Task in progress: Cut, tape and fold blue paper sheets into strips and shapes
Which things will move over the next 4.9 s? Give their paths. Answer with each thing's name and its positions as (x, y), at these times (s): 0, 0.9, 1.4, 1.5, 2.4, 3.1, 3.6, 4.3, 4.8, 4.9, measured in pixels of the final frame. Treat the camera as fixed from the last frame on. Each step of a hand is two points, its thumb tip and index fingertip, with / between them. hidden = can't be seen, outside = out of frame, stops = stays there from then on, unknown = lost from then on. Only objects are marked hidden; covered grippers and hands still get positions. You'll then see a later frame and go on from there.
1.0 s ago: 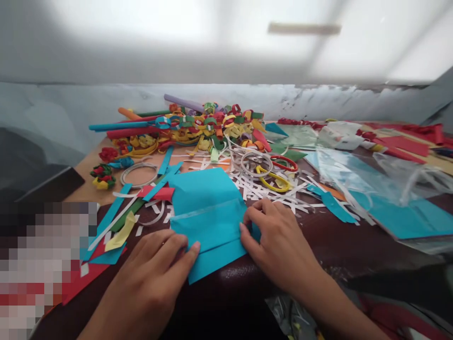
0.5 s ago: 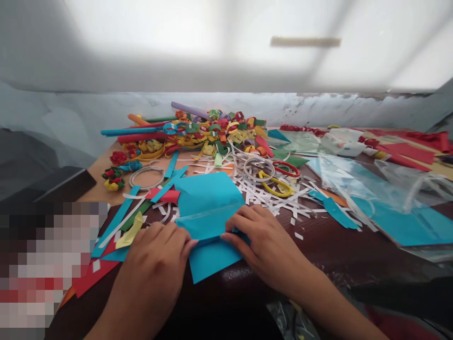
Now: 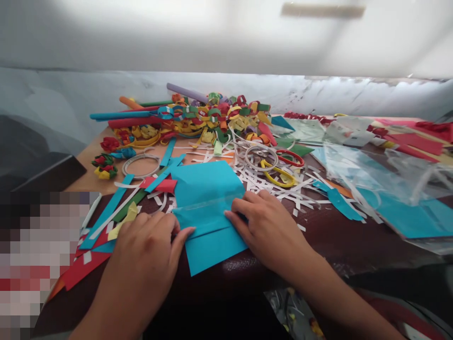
taped blue paper folded into a strip: (206, 216) (207, 226) (207, 230) (206, 229) (204, 224) (210, 220) (216, 207) (202, 111) (214, 124) (212, 121)
left hand: (190, 227)/(177, 245) (184, 240)/(184, 254) (187, 244)/(183, 256) (186, 243)/(182, 257) (177, 235)/(174, 247) (174, 252)/(192, 241) (193, 213)/(198, 218) (228, 123)/(224, 131) (232, 128)/(220, 131) (229, 126)/(219, 129)
right hand: (226, 212)/(235, 222) (224, 222)/(229, 228) (225, 216)/(233, 226) (226, 216)/(235, 224) (226, 208)/(231, 214) (232, 224)/(230, 218) (243, 202)/(235, 204) (249, 135)/(243, 132) (251, 133)/(241, 134) (254, 124)/(239, 133)

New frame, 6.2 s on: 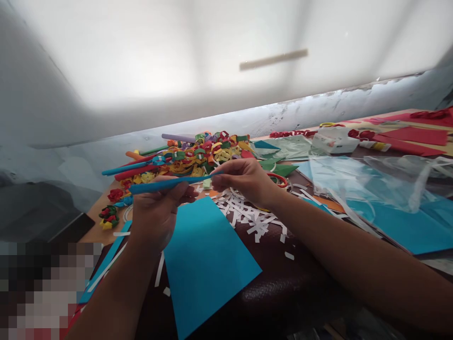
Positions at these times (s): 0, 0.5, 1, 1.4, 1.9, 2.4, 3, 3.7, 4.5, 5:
taped blue paper folded into a strip: (173, 183) (185, 179) (186, 180) (185, 178) (195, 175) (215, 176) (215, 180) (213, 188) (224, 192) (235, 187)
left hand: (193, 182)/(184, 182) (188, 182)/(179, 180) (186, 178)/(175, 183) (183, 178)/(167, 173) (178, 177)/(186, 177) (199, 180)/(197, 179) (221, 192)/(216, 207) (224, 196)/(219, 206) (232, 203)/(231, 213) (242, 224)/(240, 226)
right hand: (210, 178)/(211, 177) (212, 172)/(220, 170) (210, 172)/(217, 171) (214, 171)/(216, 170) (226, 159)/(218, 157) (201, 188)/(203, 187) (213, 165)/(218, 168) (205, 181)/(218, 189) (212, 162)/(217, 174) (227, 139)/(228, 162)

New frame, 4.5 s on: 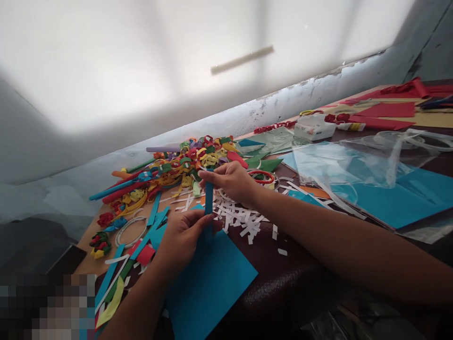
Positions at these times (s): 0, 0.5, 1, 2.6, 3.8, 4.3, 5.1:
taped blue paper folded into a strip: (209, 203) (218, 197) (203, 226) (148, 243) stops
blue paper sheet: (209, 279) (209, 279) (209, 279) (201, 299) (206, 320) (222, 320) (188, 243)
left hand: (219, 213)/(221, 221) (231, 233)/(229, 234) (205, 303)/(206, 282) outside/(161, 334) (159, 327)/(151, 263) unknown
right hand: (192, 175)/(201, 185) (203, 151)/(210, 172) (188, 208)/(190, 196) (255, 288)/(211, 248) (232, 305)/(254, 293) (219, 282)/(256, 276) (186, 246)/(192, 239)

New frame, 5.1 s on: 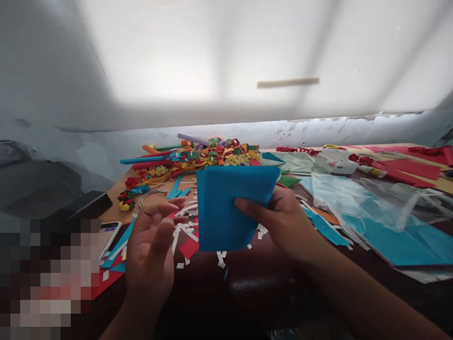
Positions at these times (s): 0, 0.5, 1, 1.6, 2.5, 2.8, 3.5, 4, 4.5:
blue paper sheet: (230, 206) (212, 235) (193, 229) (209, 246) (209, 256) stops
left hand: (170, 219)/(177, 216) (196, 225)/(182, 232) (170, 214)/(175, 212) (184, 224)/(180, 227) (201, 228)/(204, 218) (200, 228)/(205, 218) (201, 228)/(205, 220) (200, 228)/(205, 222) (200, 231)/(205, 226)
right hand: (231, 206)/(231, 206) (215, 216)/(211, 222) (226, 257)/(214, 205) (231, 240)/(224, 225) (201, 245)/(210, 222) (199, 237)/(206, 220) (203, 236)/(206, 221) (203, 237)/(205, 224) (202, 236)/(203, 225)

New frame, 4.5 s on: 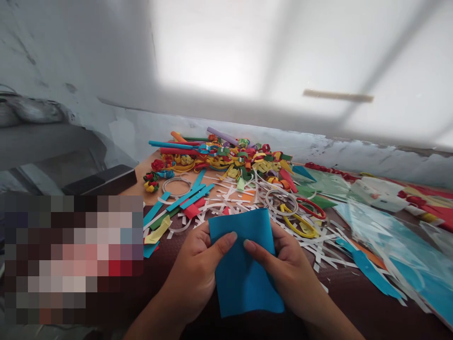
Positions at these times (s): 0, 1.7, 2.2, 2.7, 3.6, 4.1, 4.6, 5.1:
blue paper sheet: (245, 263) (249, 270) (227, 234) (209, 204) (176, 193) (175, 195) (191, 202) (196, 201)
scissors with red and yellow handles: (300, 216) (300, 216) (300, 216) (293, 206) (293, 282) (264, 290) (276, 276) (280, 273)
left hand: (240, 230)/(241, 225) (240, 202)/(232, 209) unknown
right hand: (244, 236)/(238, 223) (284, 250)/(289, 282) (318, 208)/(294, 216) (295, 210)/(297, 199) (396, 330)/outside (341, 339)/outside (354, 284)/(268, 336) (350, 272)/outside

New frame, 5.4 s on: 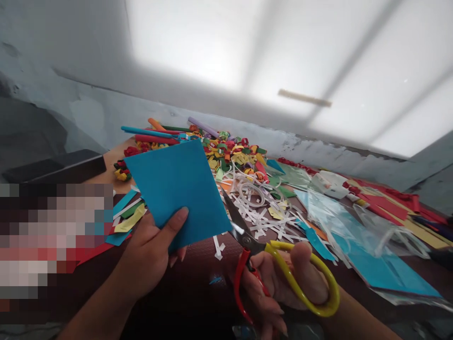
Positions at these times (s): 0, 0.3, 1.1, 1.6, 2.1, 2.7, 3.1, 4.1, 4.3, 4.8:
blue paper sheet: (178, 194) (177, 193) (195, 204) (198, 206) (202, 209) (206, 210) (212, 210) (216, 222) (222, 232) (198, 206)
cut half of blue paper sheet: hidden hidden hidden hidden hidden hidden hidden hidden (219, 278) (228, 255)
scissors with red and yellow handles: (249, 243) (262, 238) (255, 228) (260, 212) (265, 208) (304, 180) (293, 210) (317, 211) stops
left hand: (193, 205)/(177, 232) (189, 208)/(172, 231) (195, 216)/(179, 240) (200, 215)/(190, 234) (206, 218)/(194, 230) (212, 220)/(190, 248) (214, 219)/(193, 243) (213, 217)/(192, 193) (210, 222)/(195, 206) (191, 208)/(175, 198)
right hand: (304, 238)/(260, 294) (311, 233)/(267, 288) (307, 219)/(262, 275) (309, 207)/(259, 255) (316, 202)/(267, 249) (296, 180)/(292, 199) (291, 198)/(295, 200) (247, 199)/(254, 207) (269, 209)/(269, 224) (258, 204)/(246, 195)

